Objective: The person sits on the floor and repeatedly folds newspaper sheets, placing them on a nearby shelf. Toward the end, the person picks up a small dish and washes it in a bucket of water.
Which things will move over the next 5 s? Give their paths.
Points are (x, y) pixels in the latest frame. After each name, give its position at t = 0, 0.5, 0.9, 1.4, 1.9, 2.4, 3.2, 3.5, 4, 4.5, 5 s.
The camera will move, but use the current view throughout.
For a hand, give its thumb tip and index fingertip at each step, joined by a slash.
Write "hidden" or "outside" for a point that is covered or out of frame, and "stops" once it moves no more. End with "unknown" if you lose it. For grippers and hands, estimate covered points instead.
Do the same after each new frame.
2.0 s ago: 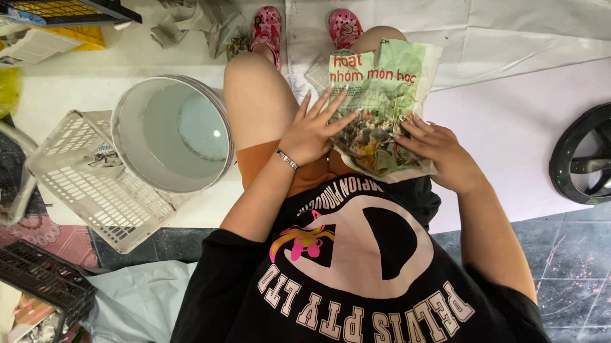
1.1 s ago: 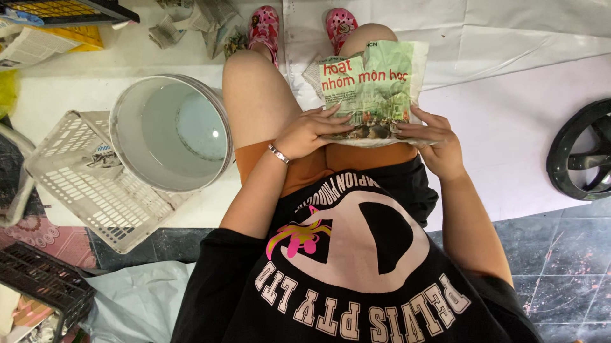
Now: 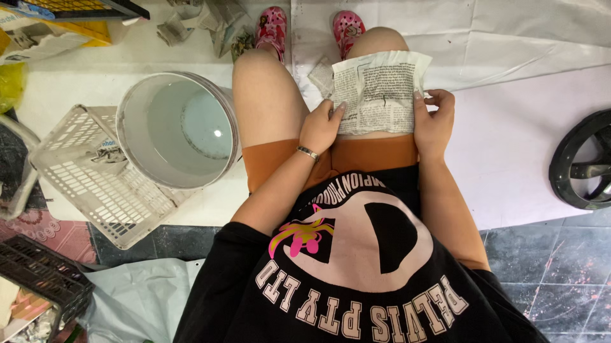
newspaper sheet with green picture and red headline: (378, 93) (382, 96) (380, 101) (390, 113) (385, 122) (379, 115) (382, 116) (383, 107) outside outside outside
left hand: (344, 106)/(332, 114) (399, 143)/(400, 104) (394, 148)/(385, 102) (382, 164)/(402, 147) (368, 152)/(369, 142) (353, 124)/(353, 124) (350, 121)/(343, 98) (346, 115)/(330, 87) (365, 122)/(367, 107) (365, 123)/(368, 108) (363, 124)/(366, 113)
right hand: (418, 97)/(429, 96) (420, 101)/(428, 103) (423, 111)/(429, 110) (437, 124)/(451, 87) (415, 156)/(405, 134) (404, 121)/(410, 121) (408, 123)/(407, 113) (412, 114)/(416, 115) (552, 17)/(547, 24) outside outside

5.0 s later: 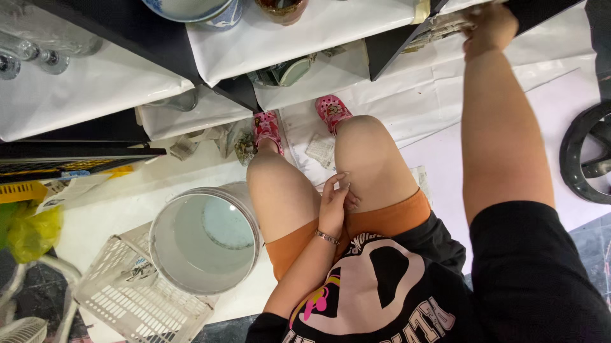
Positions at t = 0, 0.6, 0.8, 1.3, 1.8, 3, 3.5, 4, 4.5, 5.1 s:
newspaper sheet with blue headline: hidden hidden hidden hidden hidden (325, 181) (328, 182) (320, 187) (323, 191) (329, 195)
left hand: (346, 186)/(347, 176) (347, 186)/(348, 175) (348, 186)/(348, 174) (348, 185)/(350, 173) (345, 185)/(347, 175) (316, 184)/(318, 162) (318, 184)/(320, 160) (294, 175)/(318, 163) (289, 176)/(313, 162) (303, 177)/(323, 162)
right hand: (487, 1)/(483, 4) (467, 13)/(463, 15) (458, 30)/(458, 38) (329, 63)/(333, 50) (350, 39)/(353, 31) (325, 199)/(325, 184) (331, 196)/(332, 185) (330, 236)/(328, 227) (338, 203)/(346, 200) (322, 194)/(327, 177)

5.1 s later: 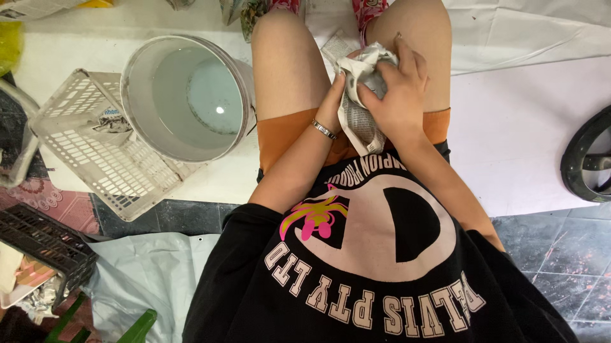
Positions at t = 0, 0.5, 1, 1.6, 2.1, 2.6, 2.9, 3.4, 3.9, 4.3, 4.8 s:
newspaper sheet with blue headline: (363, 95) (385, 93) (380, 94) (385, 83) (386, 95) (391, 87) (391, 79) (389, 78) (388, 73) (385, 61) (393, 63)
small white cup: (363, 86) (380, 106) (378, 108) (385, 105) (421, 45) hidden hidden hidden hidden hidden hidden
left hand: (337, 67)/(364, 58) (365, 81)/(377, 65) (363, 76)/(382, 78) (365, 71)/(379, 84) (361, 70)/(378, 73) (365, 73)/(382, 71) (360, 63)/(382, 61) (360, 61)/(381, 59) (358, 57)/(380, 54) (355, 52)/(379, 51) (345, 59)/(375, 57)
right hand: (361, 88)/(374, 68) (430, 50)/(432, 50) (400, 94)/(413, 71) (391, 92)/(391, 76) (445, 24)/(450, 10) unknown

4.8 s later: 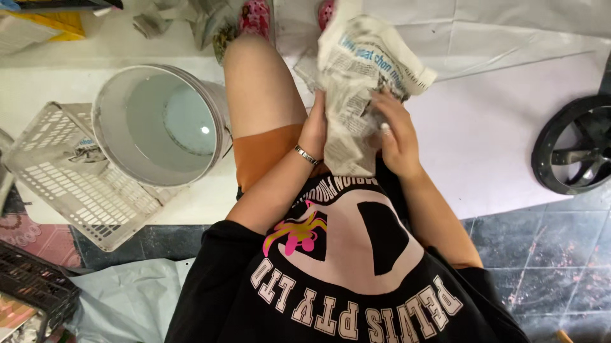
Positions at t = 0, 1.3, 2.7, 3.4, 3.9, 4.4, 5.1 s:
newspaper sheet with blue headline: (363, 91) (369, 98) (380, 107) (382, 121) (383, 120) (382, 123) (381, 117)
left hand: (319, 88)/(347, 84) (325, 119)/(336, 109) (365, 159)/(378, 144) (349, 158)/(355, 138) (346, 141)/(350, 129) (335, 121)/(332, 136) (345, 119)/(341, 89)
right hand: (377, 126)/(374, 103) (389, 150)/(379, 132) (410, 141)/(409, 122) (406, 161)/(406, 146) (406, 157)/(409, 142) (407, 152)/(411, 143) (409, 139)/(413, 117)

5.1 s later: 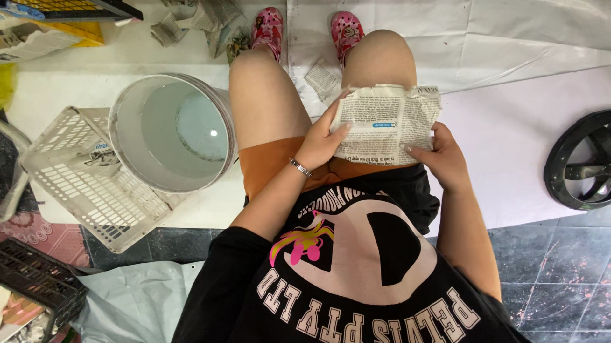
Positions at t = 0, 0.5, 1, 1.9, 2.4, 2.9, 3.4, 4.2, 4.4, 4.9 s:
newspaper sheet with blue headline: (385, 124) (386, 123) (390, 119) (392, 118) (390, 115) (380, 115) (382, 119) (372, 114) (374, 111) (373, 105)
left hand: (349, 125)/(345, 95) (362, 131)/(374, 97) (398, 157)/(405, 116) (388, 141)/(381, 98) (388, 154)/(383, 98) (384, 133)/(365, 85) (357, 115)/(328, 82) (315, 126)/(314, 102) (340, 131)/(340, 109) (344, 121)/(346, 123)
right hand: (413, 146)/(418, 124) (419, 126)/(419, 129) (426, 122)/(429, 117) (342, 128)/(343, 103) (379, 122)/(375, 101) (392, 101)/(393, 78) (374, 136)/(381, 115) (384, 154)/(379, 139) (389, 141)/(386, 126) (405, 122)/(406, 117)

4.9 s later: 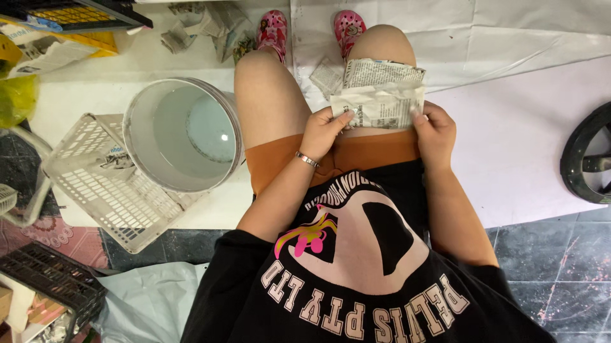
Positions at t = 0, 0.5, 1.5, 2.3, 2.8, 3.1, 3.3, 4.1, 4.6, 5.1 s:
newspaper sheet with blue headline: (379, 97) (382, 101) (386, 100) (391, 87) (394, 89) (393, 90) (392, 89) (397, 99) (411, 102) outside
left hand: (350, 114)/(352, 117) (355, 127)/(355, 121) (351, 101)/(346, 100) (398, 113)/(403, 79) (392, 115)/(397, 85) (392, 116)/(394, 83) (393, 118)/(395, 84) (386, 108)/(374, 67) (376, 99)/(349, 68) (385, 108)/(354, 71)
right hand: (412, 113)/(413, 108) (411, 131)/(410, 126) (423, 93)/(423, 101) (379, 125)/(380, 114) (377, 104)/(382, 77) (384, 99)/(389, 72) (392, 99)/(399, 69) (420, 92)/(421, 87) (450, 105)/(454, 105) outside

